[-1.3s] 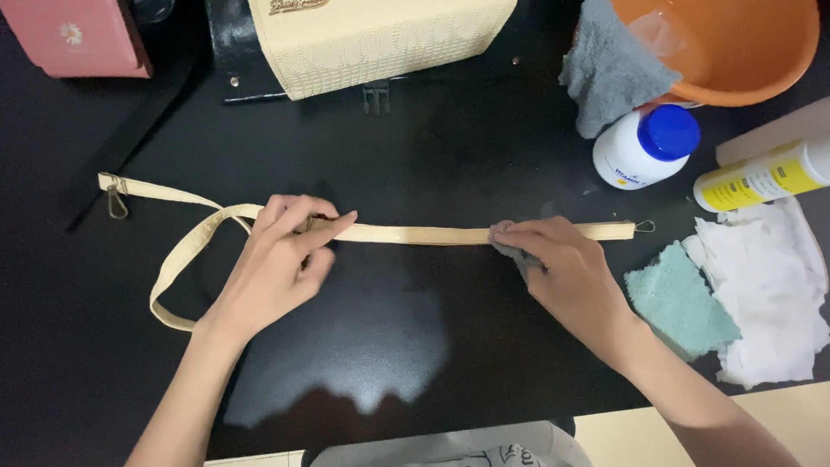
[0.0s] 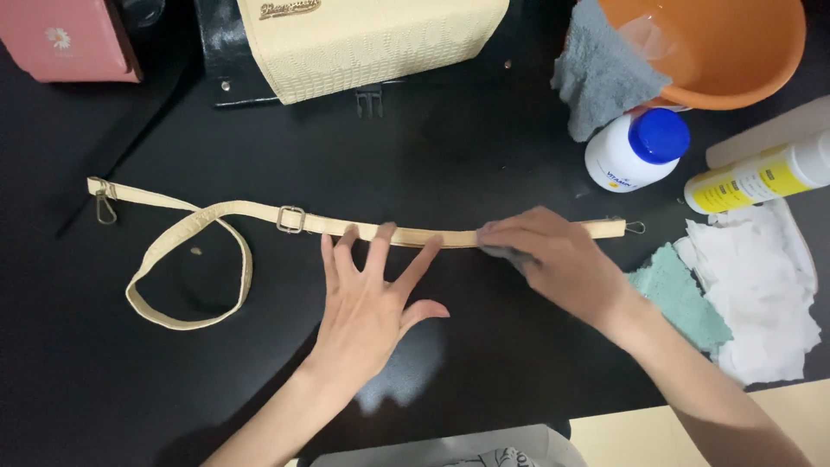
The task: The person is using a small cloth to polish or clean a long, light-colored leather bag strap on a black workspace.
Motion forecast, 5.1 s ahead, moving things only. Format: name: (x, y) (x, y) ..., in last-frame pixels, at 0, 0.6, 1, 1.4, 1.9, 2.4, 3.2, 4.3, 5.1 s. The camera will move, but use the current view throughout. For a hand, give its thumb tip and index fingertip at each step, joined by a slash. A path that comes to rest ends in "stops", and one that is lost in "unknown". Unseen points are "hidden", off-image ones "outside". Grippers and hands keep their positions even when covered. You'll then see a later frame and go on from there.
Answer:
cream leather bag strap: (363, 231) (361, 230) (360, 231) (363, 231) (356, 230) (353, 228) (309, 224) (289, 219) (299, 222)
small gray and lilac cloth: (503, 249) (488, 250) (432, 246) (453, 251) (455, 246) (386, 239) (335, 235) (325, 225) (345, 224)
left hand: (446, 311)/(436, 244) (399, 276)/(395, 238) (391, 271)/(395, 240) (378, 261)/(384, 238) (346, 255)/(366, 243) (333, 253)/(362, 239) (311, 236)/(309, 211) (294, 231)/(293, 204) (290, 230)/(292, 208)
right hand: (517, 256)/(482, 242) (507, 259)/(479, 260) (459, 248)/(433, 253) (470, 250)/(447, 261) (472, 251)/(450, 259) (411, 231)/(385, 250) (353, 219)/(323, 239) (334, 228)/(312, 241) (354, 224)/(321, 229)

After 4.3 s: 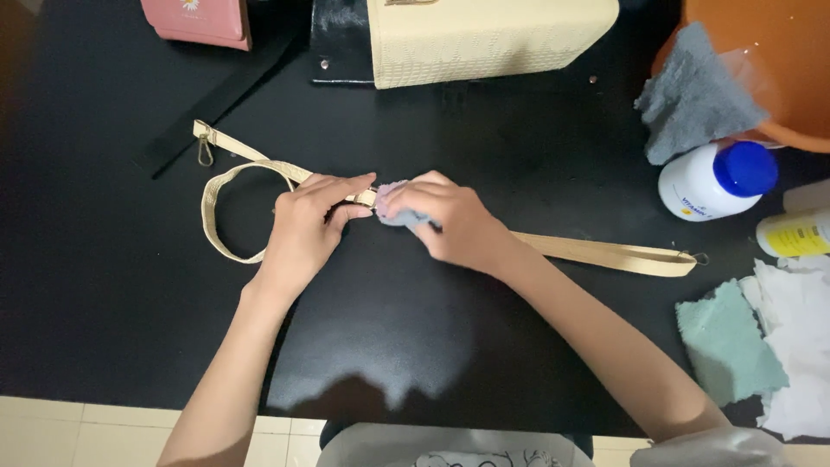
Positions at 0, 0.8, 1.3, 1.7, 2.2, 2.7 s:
cream leather bag strap: (368, 198) (375, 203) (367, 200) (366, 198) (385, 212) (418, 231)
small gray and lilac cloth: (401, 209) (418, 211) (394, 215) (392, 216) (427, 225) (465, 237)
left hand: (369, 211)/(373, 185) (367, 208)/(373, 188) (368, 208)/(372, 187) (369, 210)/(373, 192) (341, 231)/(338, 198) (211, 250)/(160, 227)
right hand: (407, 213)/(387, 222) (424, 213)/(396, 212) (402, 211)/(375, 221) (397, 208)/(371, 216) (436, 218)/(413, 231) (483, 243)/(449, 245)

